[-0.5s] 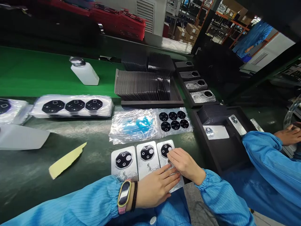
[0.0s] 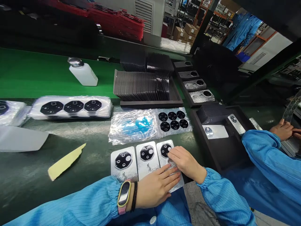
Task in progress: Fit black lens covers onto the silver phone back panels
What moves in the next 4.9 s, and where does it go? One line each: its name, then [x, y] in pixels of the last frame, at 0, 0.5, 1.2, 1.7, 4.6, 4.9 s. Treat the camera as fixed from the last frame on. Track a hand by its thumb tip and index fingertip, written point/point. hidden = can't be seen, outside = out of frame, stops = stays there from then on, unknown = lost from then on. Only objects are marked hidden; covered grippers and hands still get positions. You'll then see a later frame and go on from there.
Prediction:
right hand: [171, 154]/[168, 160] [172, 150]/[169, 154] [167, 149]/[163, 157] [166, 150]/[163, 157] [164, 147]/[161, 152] [161, 149]/[163, 152]

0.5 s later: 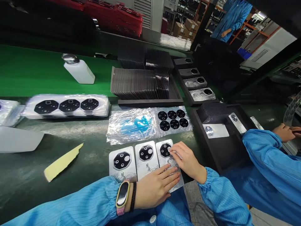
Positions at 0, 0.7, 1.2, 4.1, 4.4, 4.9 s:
right hand: [172, 150]/[168, 154] [166, 149]/[163, 157] [165, 150]/[163, 157] [164, 147]/[160, 152] [160, 149]/[162, 152] [162, 151]/[162, 152]

